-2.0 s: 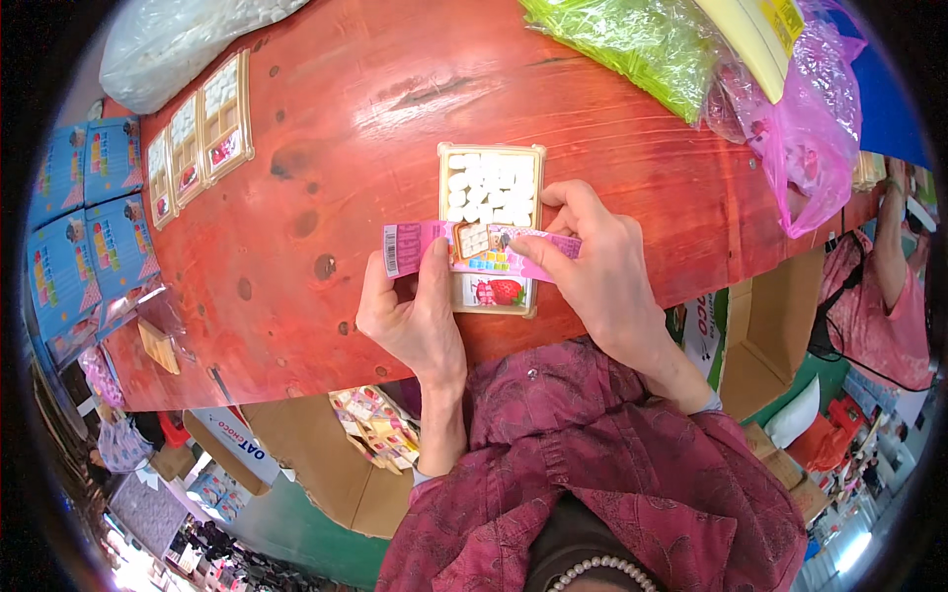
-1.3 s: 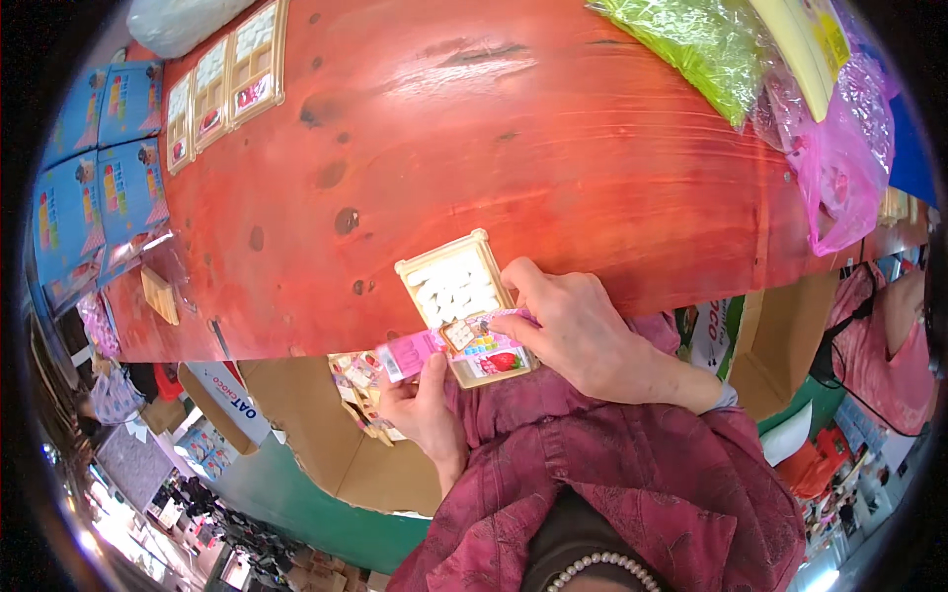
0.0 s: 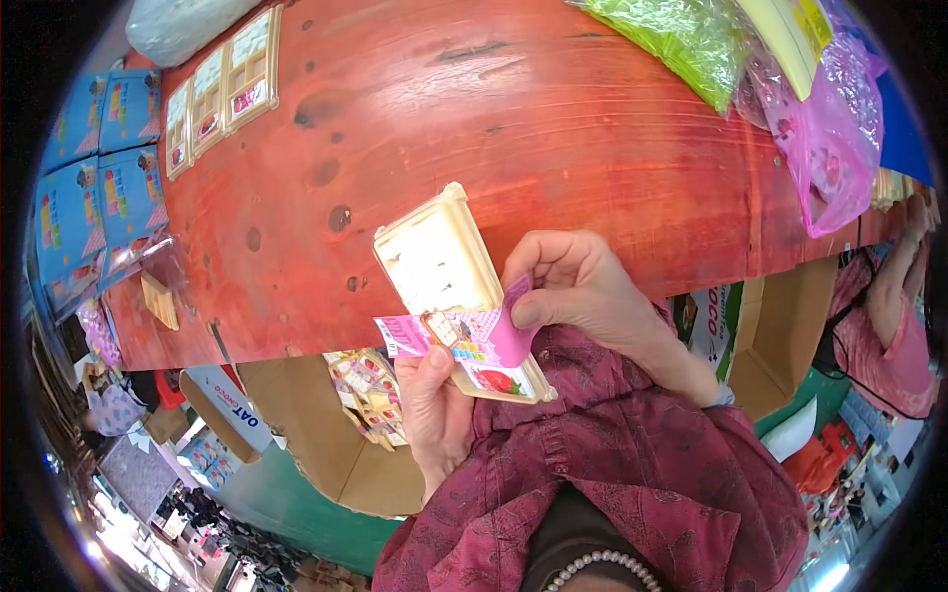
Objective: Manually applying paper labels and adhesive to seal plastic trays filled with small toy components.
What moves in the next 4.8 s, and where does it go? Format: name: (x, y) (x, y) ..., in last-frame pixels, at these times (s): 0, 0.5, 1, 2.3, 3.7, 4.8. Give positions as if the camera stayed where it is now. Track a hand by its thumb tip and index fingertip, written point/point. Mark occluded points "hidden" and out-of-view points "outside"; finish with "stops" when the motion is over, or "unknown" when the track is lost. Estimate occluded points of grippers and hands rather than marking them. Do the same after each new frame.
beige plastic tray of white pieces: (456, 296) (476, 319) (455, 291) (475, 427) (548, 353) (543, 325)
pink paper label strip: (462, 333) (478, 361) (464, 330) (452, 394) (543, 357) (530, 318)
left hand: (438, 352)/(436, 303) (460, 353)/(464, 300) (450, 336)/(431, 293) (412, 410)/(427, 378) (522, 392)/(514, 358) (523, 308)/(502, 300)
right hand: (515, 318)/(510, 294) (508, 359)/(499, 327) (520, 342)/(529, 324) (519, 393)/(508, 376) (560, 378)/(573, 348) (540, 342)/(561, 316)

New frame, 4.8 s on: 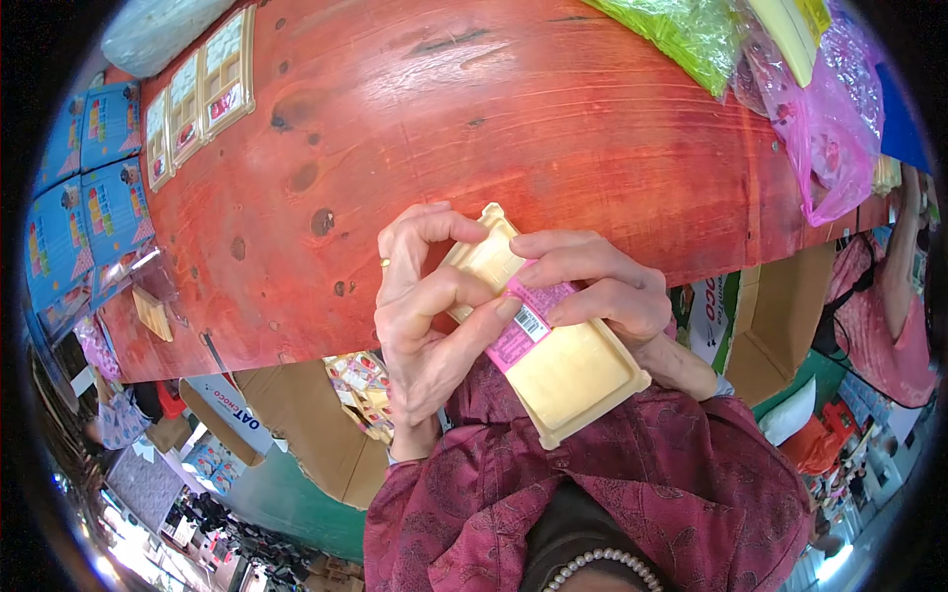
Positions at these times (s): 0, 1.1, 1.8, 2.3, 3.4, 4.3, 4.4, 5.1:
beige plastic tray of white pieces: (539, 326) (538, 322) (541, 321) (542, 322) (556, 320) (468, 252) (465, 257) (446, 296)
pink paper label strip: (526, 318) (528, 315) (531, 314) (532, 315) (535, 305) (491, 285) (492, 289) (504, 317)
left hand: (518, 308)/(495, 301) (522, 306)/(485, 300) (525, 304)/(486, 301) (531, 306)/(486, 296) (544, 364)/(541, 308) (432, 280)/(444, 233) (435, 287)/(448, 235) (401, 317)/(429, 259)
right hand: (536, 343)/(558, 316) (530, 336)/(551, 310) (533, 335)/(555, 309) (531, 330)/(555, 306) (546, 323)/(557, 294) (525, 278)/(517, 241) (523, 281)/(514, 248) (498, 334)/(499, 293)

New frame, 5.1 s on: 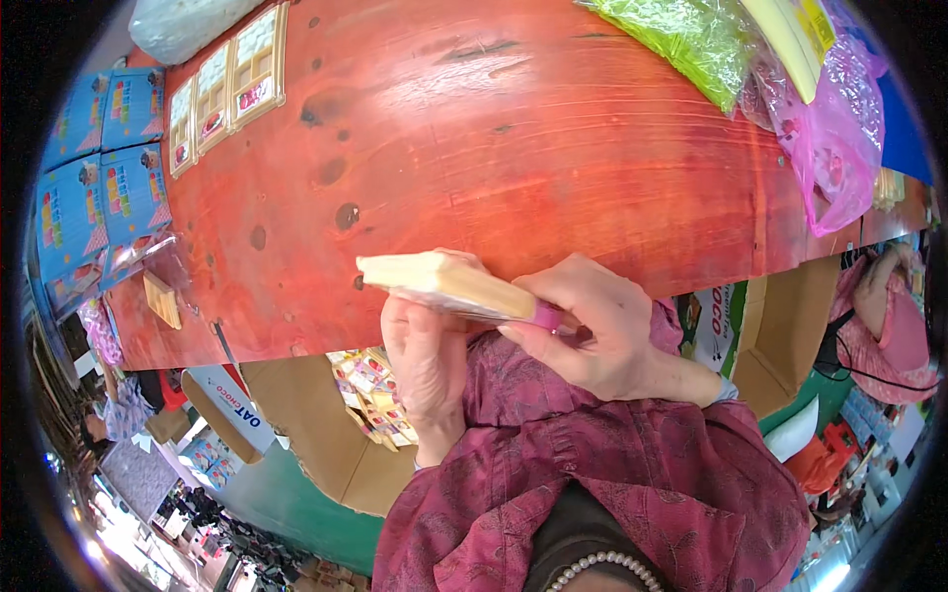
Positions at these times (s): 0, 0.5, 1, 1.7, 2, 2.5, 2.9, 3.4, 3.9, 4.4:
beige plastic tray of white pieces: (467, 292) (474, 295) (476, 282) (492, 275) (504, 309) (510, 287) (509, 298) (511, 297) (512, 301) (508, 294)
pink paper label strip: (521, 314) (498, 289) (488, 279) (500, 277) (502, 314) (513, 291) (515, 301) (517, 301) stops
left hand: (423, 308)/(450, 257) (301, 354)/(422, 225) (435, 315)/(411, 255) (441, 316)/(417, 258) (449, 320)/(437, 273) (479, 295)/(470, 257) (498, 296)/(479, 278) (500, 303)/(480, 291) (491, 303)/(478, 294) (475, 317)/(450, 302)
right hand: (514, 332)/(517, 290) (523, 352)/(511, 345) (525, 321)/(541, 274) (545, 284)/(562, 186) (540, 304)/(544, 202) (537, 290)/(544, 194) (533, 300)/(535, 205) (533, 296)/(530, 205) (531, 296)/(527, 206) (536, 287)/(531, 196)

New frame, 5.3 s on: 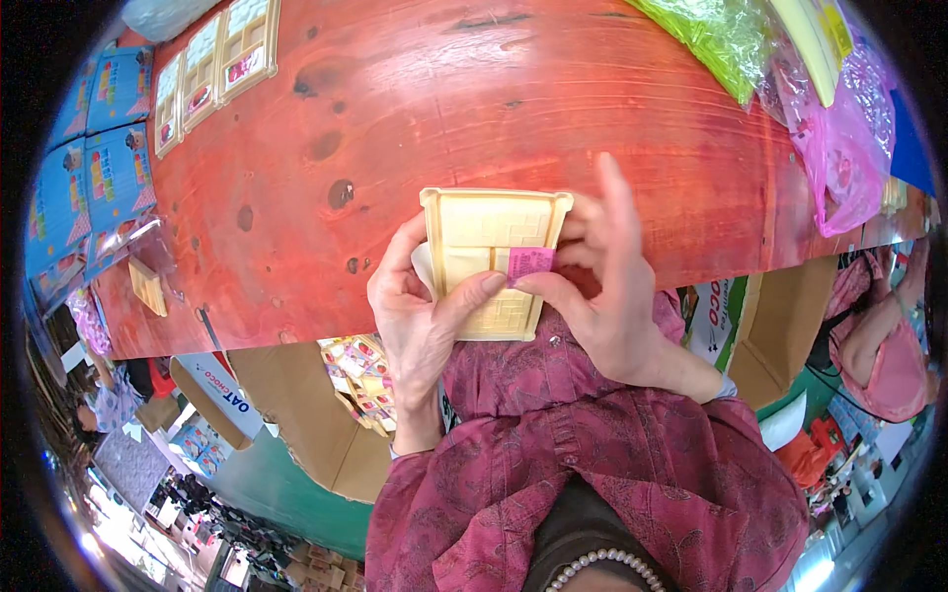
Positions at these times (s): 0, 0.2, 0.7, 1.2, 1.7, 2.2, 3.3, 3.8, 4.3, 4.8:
beige plastic tray of white pieces: (490, 263) (492, 266) (498, 270) (499, 268) (508, 281) (500, 267) (525, 267) (522, 272) (509, 263) (508, 256)
pink paper label strip: (521, 265) (523, 271) (523, 279) (521, 281) (543, 312) (523, 282) (471, 290) (483, 311) (533, 267) (530, 254)
left hand: (502, 274)/(457, 214) (498, 278)/(452, 215) (502, 279)/(452, 217) (499, 277)/(457, 226) (513, 290)/(485, 227) (500, 277)/(470, 221) (523, 280)/(496, 227) (533, 293)/(505, 232) (519, 270)/(482, 211) (505, 254)/(476, 211)
right hand: (530, 278)/(564, 175) (541, 280)/(555, 241) (556, 267)/(570, 258) (554, 267)/(571, 258) (559, 313)/(582, 296) (540, 293)/(535, 262) (547, 281)/(555, 269) (545, 283)/(559, 244) (564, 252)/(581, 146) (553, 252)/(552, 213)

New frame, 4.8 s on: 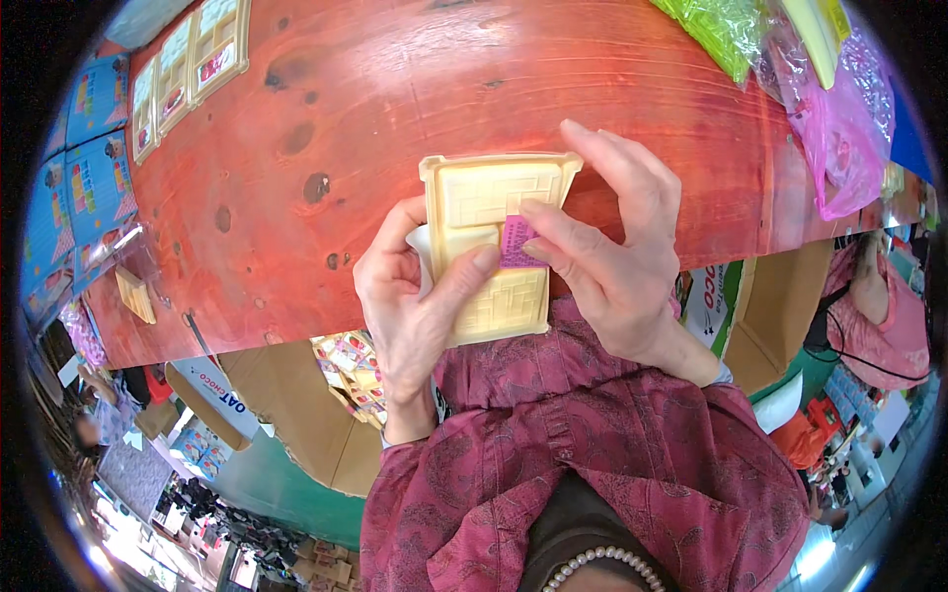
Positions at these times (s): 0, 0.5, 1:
beige plastic tray of white pieces: (493, 246) (512, 262) (515, 254)
pink paper label strip: (517, 243) (542, 300) (529, 271)
left hand: (490, 244)/(458, 198) (509, 261)/(485, 209) (512, 262)/(483, 209)
right hand: (542, 240)/(539, 198) (548, 292)/(568, 270) (539, 261)/(559, 245)

